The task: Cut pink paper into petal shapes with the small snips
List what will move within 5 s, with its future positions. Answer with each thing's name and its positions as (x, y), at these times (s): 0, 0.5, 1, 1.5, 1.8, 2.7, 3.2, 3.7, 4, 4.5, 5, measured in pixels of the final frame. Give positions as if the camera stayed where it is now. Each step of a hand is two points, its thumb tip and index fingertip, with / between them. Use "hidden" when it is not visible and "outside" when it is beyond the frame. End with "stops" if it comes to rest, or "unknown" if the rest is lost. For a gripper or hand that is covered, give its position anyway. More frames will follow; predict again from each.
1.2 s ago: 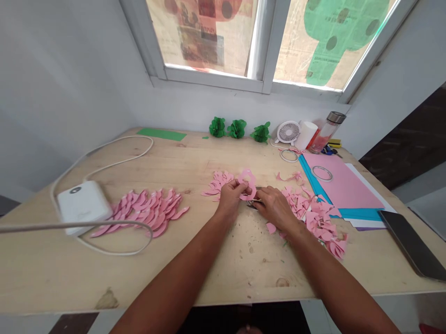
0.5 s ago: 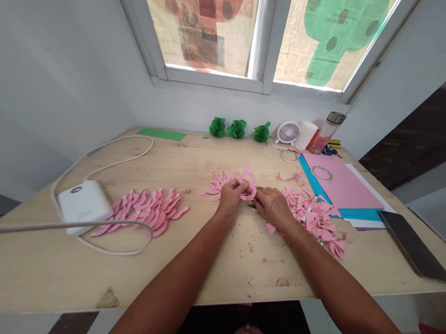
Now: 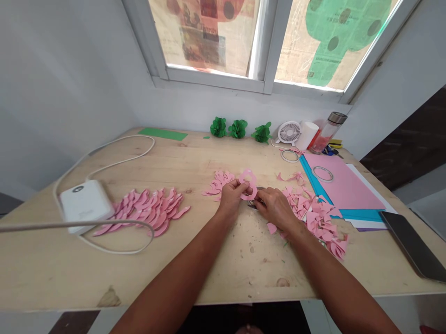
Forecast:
curved pink paper cutout: (249, 185) (249, 185) (249, 185) (249, 185) (249, 185) (251, 186) (250, 186) (250, 186) (250, 186) (252, 185) (257, 181)
left hand: (250, 184)/(248, 188) (250, 184)/(248, 187) (250, 183)/(248, 188) (250, 183)/(248, 187) (251, 183)/(249, 187) (253, 185)/(251, 188) (253, 185)/(251, 188) (253, 185)/(251, 188) (252, 185)/(251, 187) (254, 185)/(251, 189) (259, 187)/(257, 187)
right hand: (256, 201)/(257, 203) (254, 203)/(255, 203) (256, 200)/(256, 204) (258, 199)/(257, 204) (259, 198)/(259, 201) (263, 196)/(262, 199) (262, 193)/(261, 195) (263, 190)/(261, 193) (265, 188)/(263, 190) (260, 195)/(255, 197) (264, 189)/(258, 191)

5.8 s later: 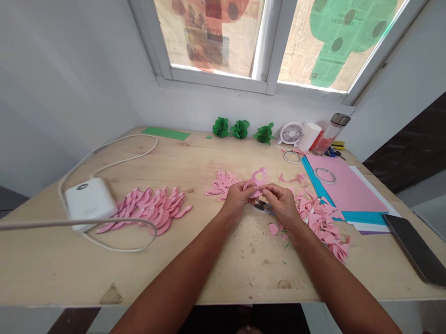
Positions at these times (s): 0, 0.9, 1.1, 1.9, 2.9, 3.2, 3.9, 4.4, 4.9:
right hand: (263, 191)/(258, 191) (265, 193)/(260, 192) (264, 194)/(259, 193) (264, 192)/(261, 194) (263, 200)/(259, 201) (263, 200)/(261, 205) (258, 201)/(259, 203) (261, 201)/(260, 204) (262, 201)/(261, 202)

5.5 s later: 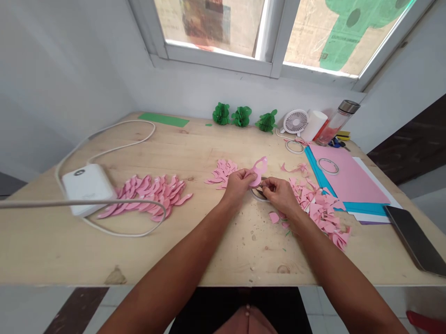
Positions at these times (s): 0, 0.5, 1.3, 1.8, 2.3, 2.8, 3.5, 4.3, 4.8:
curved pink paper cutout: (258, 172) (258, 172) (258, 172) (259, 172) (257, 173) (261, 174) (263, 176) stops
small snips with light blue handles: (260, 192) (260, 192) (270, 197) (267, 196) (270, 195) (274, 197) (274, 201) stops
left hand: (259, 176)/(256, 179) (259, 176)/(256, 179) (260, 176)/(256, 179) (260, 177)/(256, 179) (259, 176)/(255, 179) (262, 179)/(260, 180) (264, 181)/(262, 182) stops
right hand: (264, 190)/(260, 190) (265, 190)/(258, 188) (268, 189)/(262, 189) (264, 190)/(263, 194) (267, 184)/(266, 190) (268, 180)/(266, 185) (267, 180)/(267, 186) (270, 186)/(271, 192) (270, 183)/(270, 189)

